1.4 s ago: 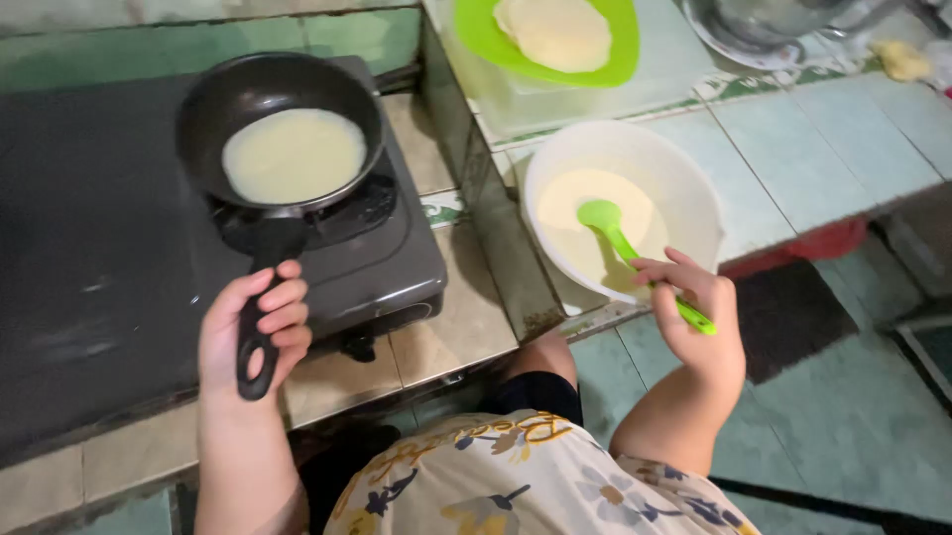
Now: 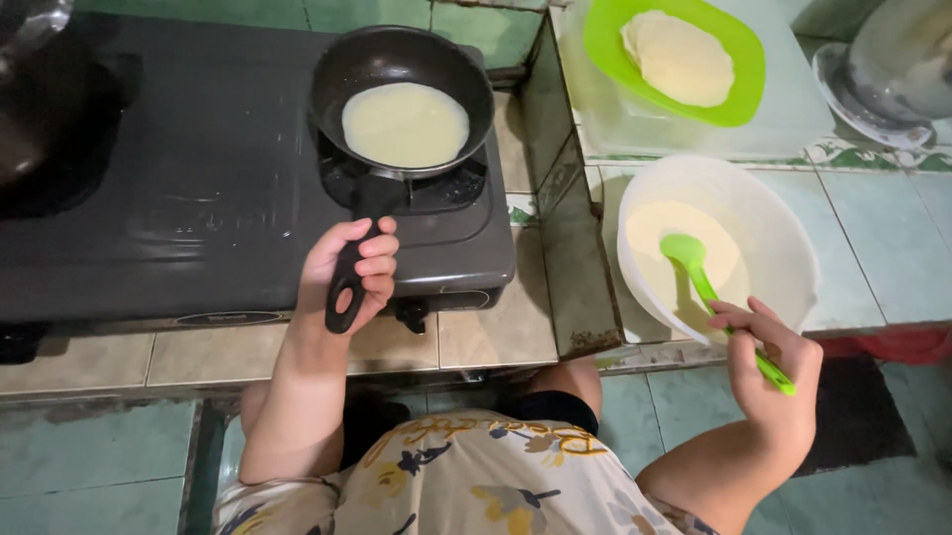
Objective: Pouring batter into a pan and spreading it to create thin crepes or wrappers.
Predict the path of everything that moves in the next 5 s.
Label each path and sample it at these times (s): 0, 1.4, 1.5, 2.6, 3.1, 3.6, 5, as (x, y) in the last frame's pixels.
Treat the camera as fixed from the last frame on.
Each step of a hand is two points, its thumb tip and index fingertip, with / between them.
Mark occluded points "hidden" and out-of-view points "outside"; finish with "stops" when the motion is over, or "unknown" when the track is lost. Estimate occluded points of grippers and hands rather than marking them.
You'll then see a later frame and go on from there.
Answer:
green plastic ladle: (711, 297) (709, 297) (709, 298) (783, 331) (767, 300) (784, 362) (763, 285)
left hand: (362, 224)/(379, 227) (366, 228)/(383, 231) (362, 228)/(379, 232) (352, 247)/(364, 251) stops
right hand: (743, 330)/(718, 318) (744, 329)/(717, 316) (742, 324)/(718, 315) (784, 355)/(784, 337) (763, 320)/(769, 302) (783, 385)/(783, 365) (757, 303)/(762, 285)

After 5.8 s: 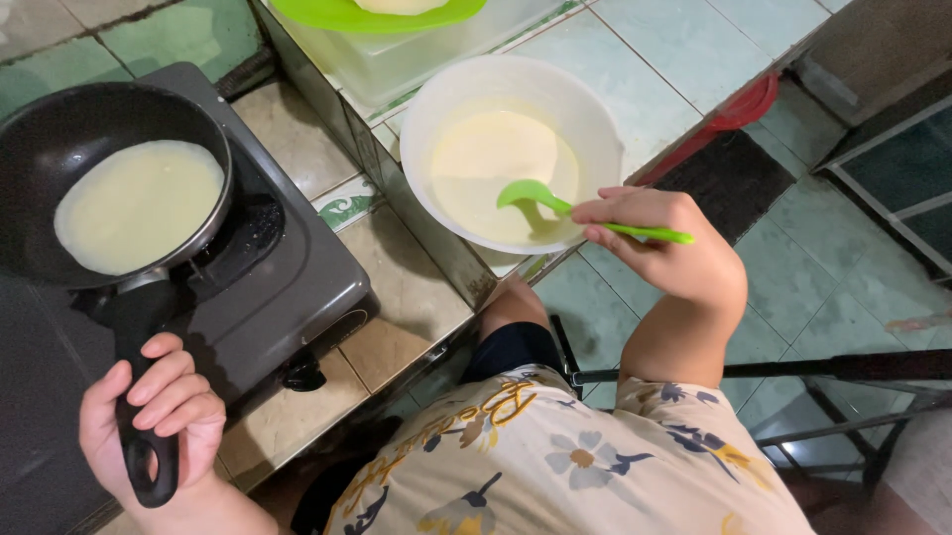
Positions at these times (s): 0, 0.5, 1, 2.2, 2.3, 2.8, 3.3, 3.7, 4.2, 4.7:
green plastic ladle: (580, 214) (558, 163) (530, 186) (552, 172) (556, 167) (595, 192) (590, 230) (559, 194) (539, 170) (571, 229)
right hand: (589, 233)/(579, 214) (564, 181)/(555, 165) (540, 208)/(527, 188) (563, 192)/(553, 177) (565, 185)/(555, 170) (606, 213)/(596, 197) (606, 250)/(594, 235) (569, 211)/(557, 197) (545, 189)/(538, 169) (585, 255)/(571, 236)

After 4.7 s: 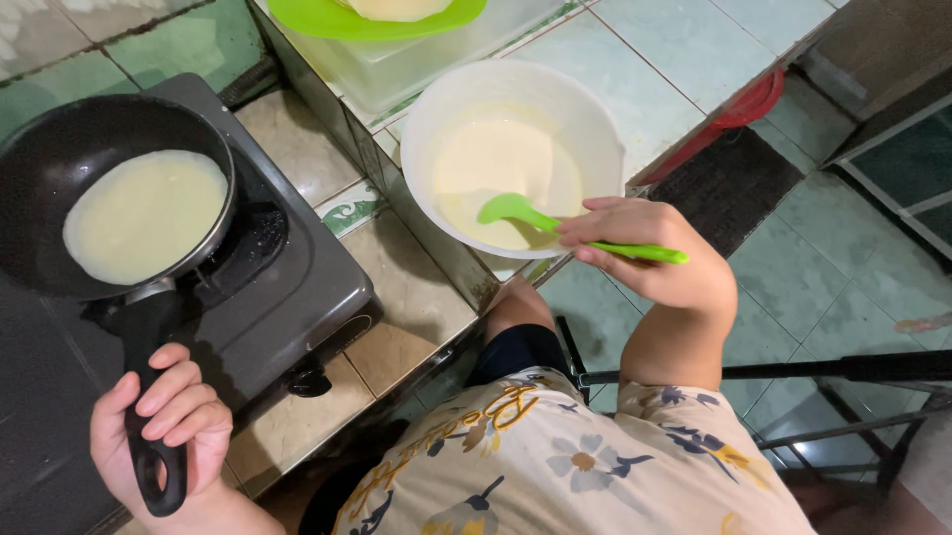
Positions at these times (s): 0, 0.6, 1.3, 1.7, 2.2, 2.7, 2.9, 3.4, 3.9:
green plastic ladle: (567, 229) (561, 220) (560, 165) (573, 220) (569, 232) (543, 170) (568, 160) (582, 217) (563, 162)
right hand: (581, 254)/(567, 235) (575, 234)/(561, 219) (572, 183)/(563, 166) (591, 241)/(579, 230) (587, 253)/(572, 242) (554, 183)/(544, 172) (572, 171)/(568, 158) (588, 238)/(581, 227) (570, 172)/(565, 161)

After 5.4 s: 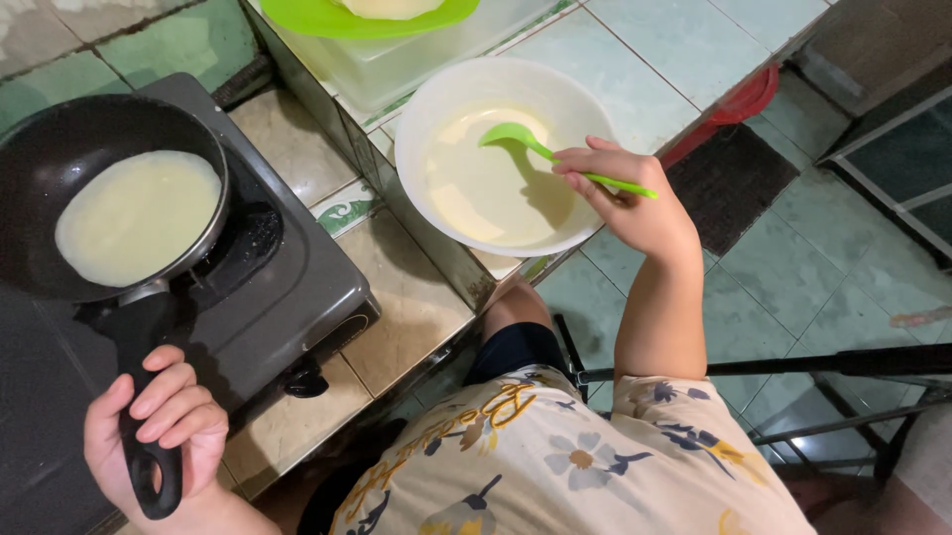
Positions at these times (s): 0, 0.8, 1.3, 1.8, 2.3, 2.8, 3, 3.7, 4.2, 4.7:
green plastic ladle: (559, 160) (572, 234) (585, 213) (555, 167) (583, 201) (552, 229) (538, 200) (522, 182) (568, 234) (560, 214)
right hand: (570, 177)/(559, 163) (593, 255)/(578, 245) (596, 234)/(588, 226) (565, 184)/(555, 173) (596, 222)/(587, 211) (574, 249)/(559, 239) (552, 217)/(539, 206) (530, 208)/(519, 189) (590, 262)/(571, 254) (574, 240)/(562, 234)

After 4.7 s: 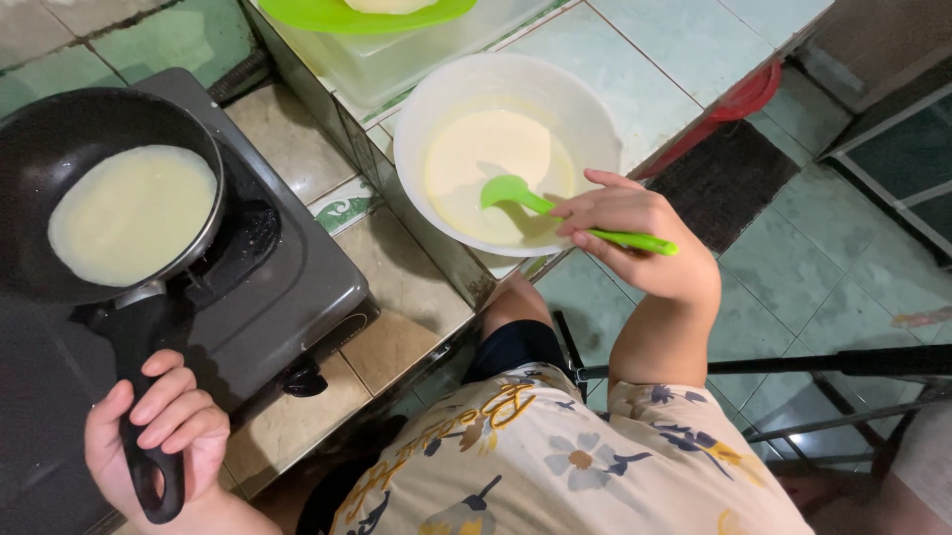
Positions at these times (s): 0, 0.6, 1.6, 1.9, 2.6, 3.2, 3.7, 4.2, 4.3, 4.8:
green plastic ladle: (562, 213) (590, 173) (523, 197) (540, 160) (516, 175) (586, 222) (573, 173) (607, 212) (607, 220) (555, 240)
right hand: (576, 239)/(563, 232) (601, 185)/(592, 173) (537, 215)/(521, 198) (544, 177)/(538, 160) (525, 195)/(511, 175) (605, 247)/(593, 242) (580, 190)/(572, 180) (624, 222)/(614, 212) (630, 231)/(616, 218) (583, 256)/(566, 249)

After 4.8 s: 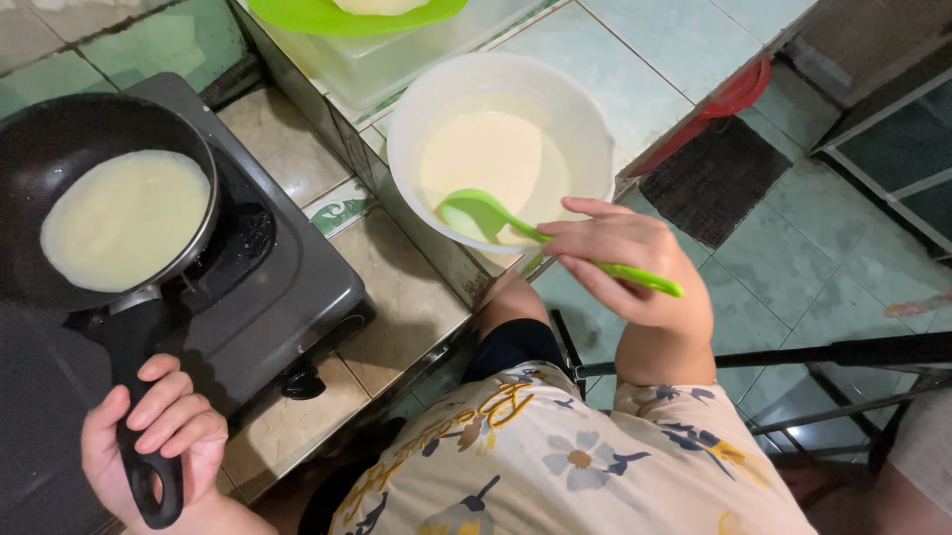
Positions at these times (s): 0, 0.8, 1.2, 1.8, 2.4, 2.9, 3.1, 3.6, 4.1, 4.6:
green plastic ladle: (547, 239) (558, 169) (571, 225) (548, 159) (551, 212) (550, 174) (556, 212) (530, 193) (534, 220) (554, 196)
left hand: (117, 403)/(140, 398) (116, 407)/(139, 402) (117, 407)/(141, 401) (116, 408)/(139, 402) (121, 400)/(144, 393) (93, 388)/(121, 372) (101, 389)/(126, 374) (95, 390)/(126, 374) (97, 385)/(120, 366) (106, 385)/(123, 367)
right hand: (575, 255)/(558, 249) (567, 184)/(559, 169) (594, 238)/(572, 227) (557, 171)/(546, 158) (572, 222)/(557, 217) (564, 173)/(558, 172) (572, 209)/(564, 206) (542, 192)/(534, 189) (547, 227)/(535, 218) (567, 196)/(555, 188)

